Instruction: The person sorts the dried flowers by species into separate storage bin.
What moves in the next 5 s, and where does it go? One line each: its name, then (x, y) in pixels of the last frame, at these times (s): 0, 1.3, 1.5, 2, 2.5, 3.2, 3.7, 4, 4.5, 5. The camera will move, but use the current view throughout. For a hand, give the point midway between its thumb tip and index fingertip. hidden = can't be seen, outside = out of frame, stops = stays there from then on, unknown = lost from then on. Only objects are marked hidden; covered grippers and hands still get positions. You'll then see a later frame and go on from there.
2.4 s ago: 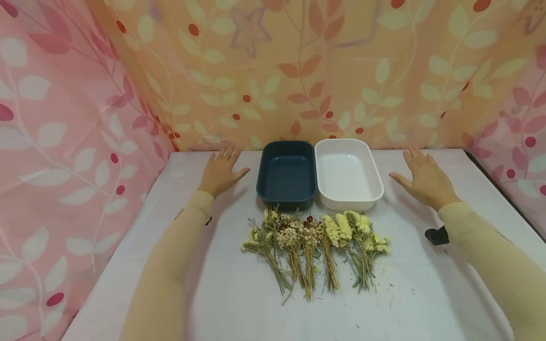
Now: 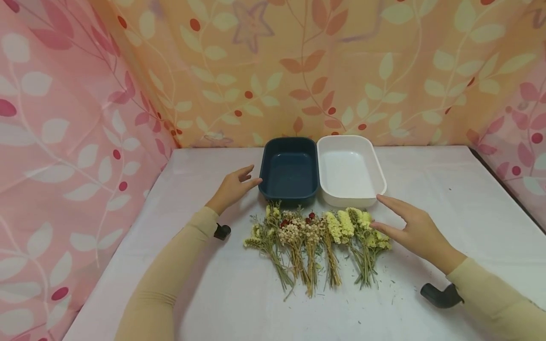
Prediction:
yellow dried flower bunch: (343, 234) (343, 234) (343, 234) (343, 234) (343, 235) (343, 229) (344, 221) (343, 208) (340, 189) (338, 175)
right hand: (375, 214) (358, 236) (355, 240) (351, 244) (349, 246) (347, 242) (346, 233) (346, 220) (343, 201) (340, 186)

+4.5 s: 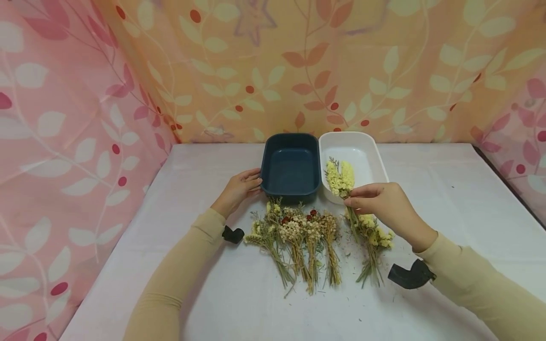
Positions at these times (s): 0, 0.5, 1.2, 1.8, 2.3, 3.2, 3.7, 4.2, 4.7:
yellow dried flower bunch: (342, 187) (340, 172) (342, 157) (342, 153) (342, 156) (338, 163) (336, 167) stops
right hand: (345, 199) (342, 183) (342, 163) (342, 158) (341, 160) (338, 168) (336, 173) (335, 174) (339, 162)

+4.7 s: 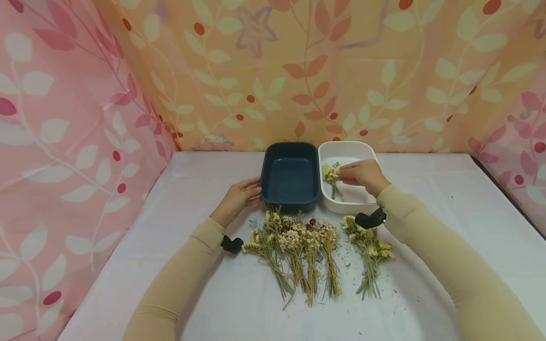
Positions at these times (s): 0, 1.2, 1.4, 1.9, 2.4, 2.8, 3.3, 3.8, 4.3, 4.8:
right hand: (338, 170) (350, 199) (351, 206) (349, 223) (338, 241) (332, 251) (329, 255) (327, 257) stops

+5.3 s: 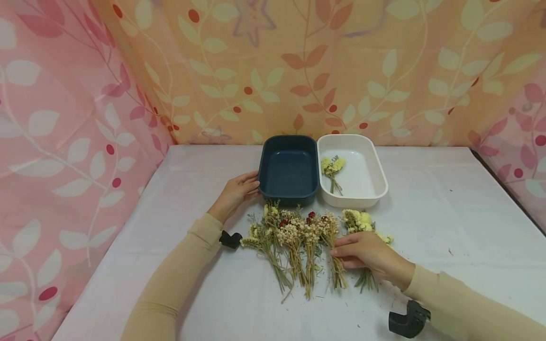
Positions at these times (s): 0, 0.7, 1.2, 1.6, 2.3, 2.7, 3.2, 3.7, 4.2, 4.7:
cream and red dried flower bunch: (332, 243) (336, 237) (337, 220) (321, 199) (299, 169) (293, 162) (288, 159) (282, 161) (278, 167) (278, 171)
right hand: (330, 249) (336, 245) (335, 228) (321, 205) (299, 177) (292, 167) (286, 162) (280, 166) (275, 172) (275, 175)

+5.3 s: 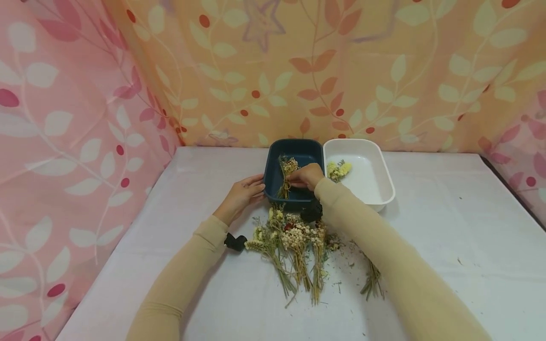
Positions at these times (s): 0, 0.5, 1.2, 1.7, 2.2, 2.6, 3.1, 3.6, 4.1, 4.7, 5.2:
right hand: (287, 176) (291, 172) (324, 182) (348, 196) (366, 216) (370, 233) (376, 243) (377, 251) (372, 251) (366, 255) (357, 254)

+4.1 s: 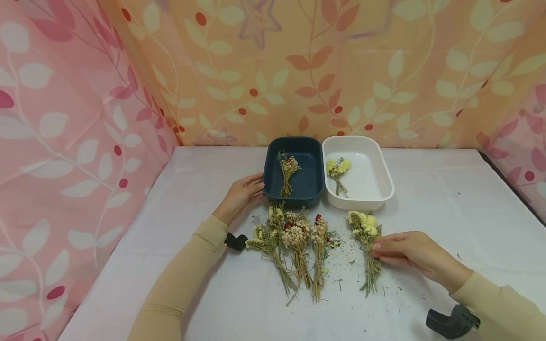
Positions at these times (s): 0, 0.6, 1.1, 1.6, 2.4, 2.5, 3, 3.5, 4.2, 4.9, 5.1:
yellow dried flower bunch: (366, 234) (363, 234) (362, 235) (361, 234) (365, 225) (365, 222) (366, 196) (359, 172) (354, 157) (346, 166) (344, 168)
right hand: (372, 248) (366, 252) (357, 251) (357, 250) (363, 244) (364, 241) (365, 211) (361, 184) (354, 164) (346, 173) (345, 175)

